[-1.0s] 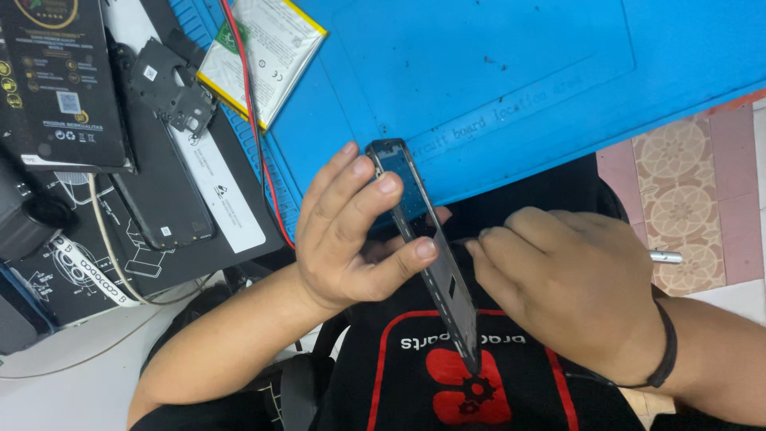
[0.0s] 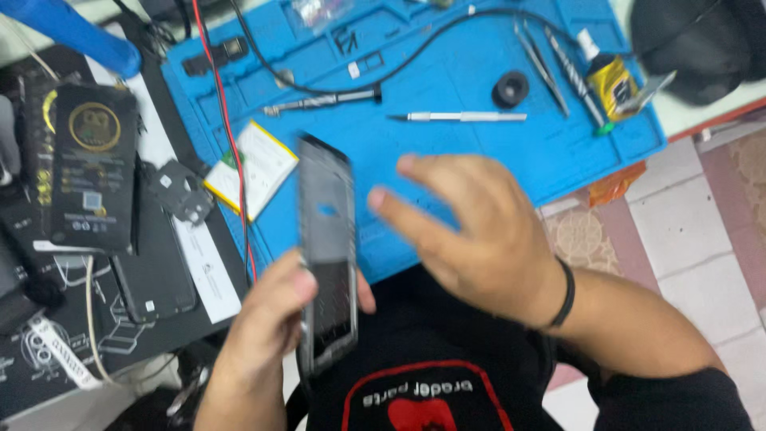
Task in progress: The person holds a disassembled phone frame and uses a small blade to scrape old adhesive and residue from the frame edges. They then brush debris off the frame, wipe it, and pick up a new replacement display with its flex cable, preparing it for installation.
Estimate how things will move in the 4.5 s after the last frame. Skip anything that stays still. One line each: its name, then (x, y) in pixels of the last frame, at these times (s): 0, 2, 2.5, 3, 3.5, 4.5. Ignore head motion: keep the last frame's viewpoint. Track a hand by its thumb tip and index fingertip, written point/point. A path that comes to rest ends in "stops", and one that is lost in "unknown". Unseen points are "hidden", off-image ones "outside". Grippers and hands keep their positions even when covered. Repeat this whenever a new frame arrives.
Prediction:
phone frame with black and silver plate: (328, 254) (219, 205) (235, 201) (232, 191) (228, 179) (236, 203)
left hand: (301, 278)/(352, 236) (166, 207)/(254, 166) (192, 202)/(266, 166) (195, 195)/(265, 157) (202, 173)/(265, 143) (254, 192)/(294, 197)
right hand: (414, 217)/(378, 200) outside outside outside outside unknown

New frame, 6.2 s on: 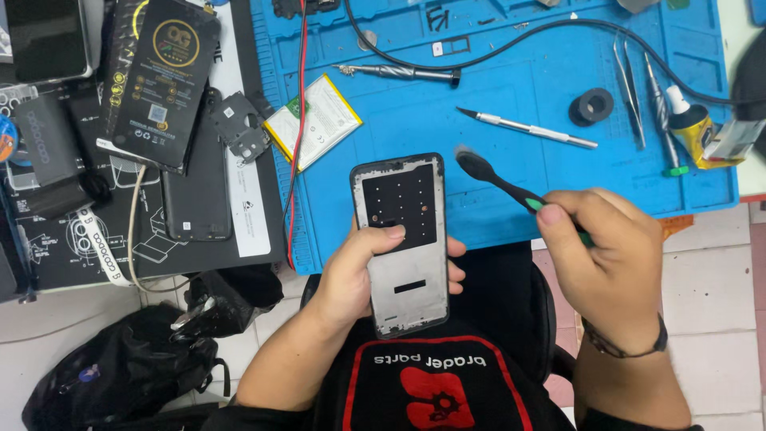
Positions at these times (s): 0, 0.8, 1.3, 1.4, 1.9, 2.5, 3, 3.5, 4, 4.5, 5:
phone frame with black and silver plate: (402, 245) (408, 269) (359, 230) (345, 204) (329, 174) (271, 160) (346, 173) (320, 175) (225, 172) (227, 166) (273, 170)
black and green toothbrush: (522, 198) (496, 215) (484, 266) (519, 200) (468, 189) (459, 259) (438, 197) (332, 249) (375, 271) (395, 269) (419, 257)
left hand: (393, 226)/(440, 215) (396, 253)/(434, 219) (353, 227)/(392, 173) (342, 209)/(379, 155) (296, 175)/(349, 128) (238, 177)/(295, 116) (228, 171)/(355, 120) (205, 186)/(334, 137) (115, 223)/(236, 134) (92, 224)/(203, 127) (146, 187)/(260, 114)
right hand: (550, 215)/(551, 211) (549, 208)/(558, 208) (524, 245)/(536, 243) (541, 212)/(552, 211) (509, 219)/(519, 215) (479, 242)/(487, 246) (475, 242)/(473, 203) (387, 270)/(358, 230) (417, 295)/(386, 262) (447, 267)/(415, 247) (478, 243)/(446, 225)

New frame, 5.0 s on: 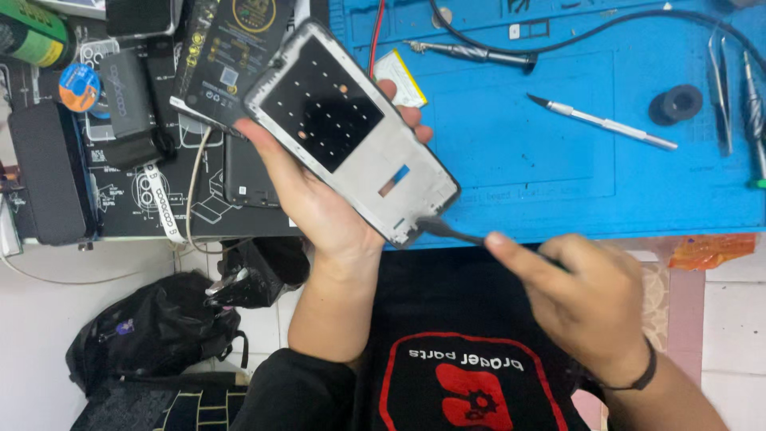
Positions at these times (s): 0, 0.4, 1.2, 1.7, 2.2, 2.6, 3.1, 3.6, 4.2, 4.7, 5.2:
phone frame with black and silver plate: (351, 134) (412, 166) (345, 155) (333, 158) (343, 160) (390, 168) (444, 206) (417, 205) (349, 177) (351, 186) (350, 186)
black and green toothbrush: (476, 241) (435, 152) (424, 251) (484, 233) (487, 216) (547, 180) (522, 135) (469, 203) (508, 150) stops
left hand: (232, 137)/(348, 75) (311, 149)/(432, 108) (229, 169)/(324, 88) (212, 155)/(306, 79) (232, 154)/(329, 91) (288, 137)/(392, 95) (355, 154)/(468, 146) (315, 158)/(432, 141) (260, 151)/(345, 113) (263, 160)/(347, 121) (263, 166)/(346, 124)
right hand: (539, 233)/(512, 211) (475, 221)/(459, 183) (490, 276)/(465, 248) (535, 252)/(506, 221) (538, 248)/(511, 222) (597, 206)/(593, 168) (572, 164)/(570, 118) (545, 204)/(537, 166) (534, 206)/(537, 177) (491, 176)/(504, 139) (528, 201)/(542, 196)

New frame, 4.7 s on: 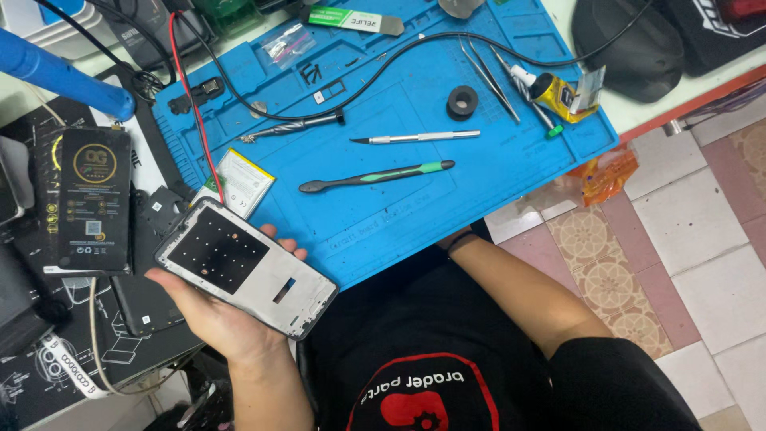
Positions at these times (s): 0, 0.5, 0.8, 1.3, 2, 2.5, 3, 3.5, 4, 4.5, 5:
phone frame with black and silver plate: (247, 268) (245, 269) (246, 275) (344, 380) (423, 327) (413, 311) (406, 304) (402, 299) stops
black keyboard: hidden hidden (419, 256) (432, 267) (410, 274) stops
left hand: (146, 283)/(221, 215) (146, 288)/(220, 218) (142, 293)/(228, 224) (291, 360)/(360, 339) (425, 342)/(425, 322) (421, 324)/(418, 307) (412, 316)/(411, 300) (407, 310)/(408, 296) (404, 313)/(407, 298) (402, 310)/(404, 297) (400, 306)/(405, 294)
right hand: (378, 203)/(375, 170) (424, 209)/(434, 200) (464, 240)/(465, 222) (486, 274)/(488, 260) (459, 243)/(471, 217) (447, 232)/(453, 212) (442, 230)/(453, 213) (438, 229)/(448, 210) (427, 232)/(442, 212) stops

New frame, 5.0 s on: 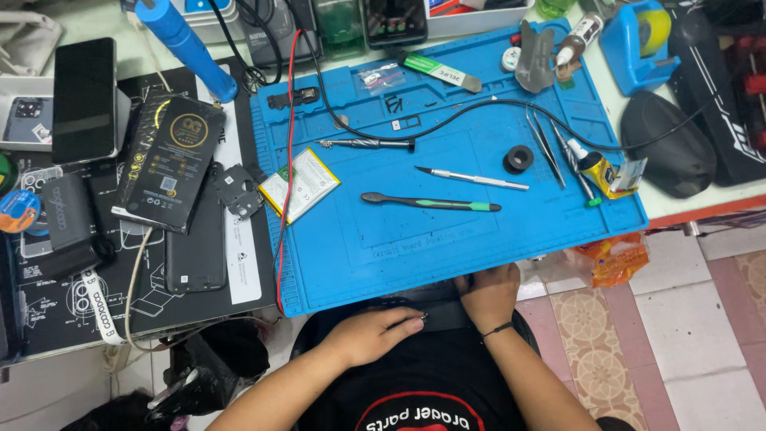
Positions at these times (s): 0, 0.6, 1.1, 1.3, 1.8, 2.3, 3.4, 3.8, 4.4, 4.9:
phone frame with black and silver plate: (419, 318) (416, 328) (357, 303) (321, 232) (283, 191) (259, 193) (235, 216) (234, 219) (233, 224) (236, 231)
black and green toothbrush: (431, 202) (431, 202) (431, 202) (431, 202) (431, 202) (431, 202) (445, 270) (414, 200) (396, 275) (446, 200)
black keyboard: (429, 300) (451, 295) hidden hidden hidden hidden hidden hidden hidden hidden
left hand: (419, 325)/(421, 318) (408, 329)/(423, 325) (288, 266)/(379, 254) (236, 220)/(332, 180) (209, 218)/(284, 163) (174, 222)/(255, 167) (147, 244)/(228, 189) (143, 241)/(219, 180) (144, 243)/(219, 187) (143, 245)/(217, 186)
right hand: (454, 266)/(470, 247) (500, 252)/(493, 247) (454, 185)/(451, 175) (458, 196)/(456, 190) (452, 292)/(441, 277) (379, 280)/(370, 256) (445, 265)/(445, 262) (403, 217)/(402, 211) (405, 274)/(397, 264) (432, 226)/(434, 224)

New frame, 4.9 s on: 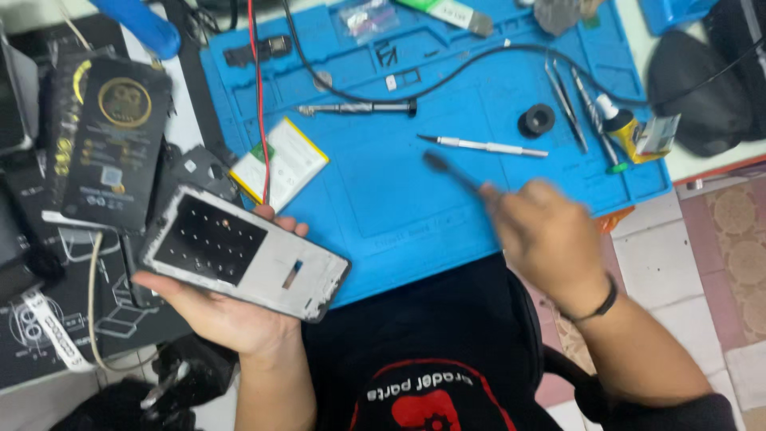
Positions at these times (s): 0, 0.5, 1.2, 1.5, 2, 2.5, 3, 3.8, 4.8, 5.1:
phone frame with black and silver plate: (245, 253) (256, 251) (261, 232) (278, 223) (314, 203) (359, 242) (393, 299) (390, 327) (403, 301) (392, 297)
black and green toothbrush: (474, 187) (526, 130) (510, 109) (504, 107) stops
left hand: (137, 289)/(214, 201) (150, 282)/(221, 198) (233, 210)/(287, 186) (235, 188)/(280, 164) (227, 213)/(293, 162) (246, 243)/(357, 171) (284, 283)/(406, 228) (295, 294)/(420, 251) (316, 281)/(418, 247) (293, 285)/(406, 233)
right hand: (474, 228)/(477, 226) (557, 153)/(547, 132) (557, 90)/(574, 65) (559, 92)/(578, 64) (570, 108)/(585, 87) (572, 137)/(582, 121) (458, 193)/(465, 177) (396, 221)/(403, 209) (426, 207)/(424, 189) (436, 252)/(419, 194)

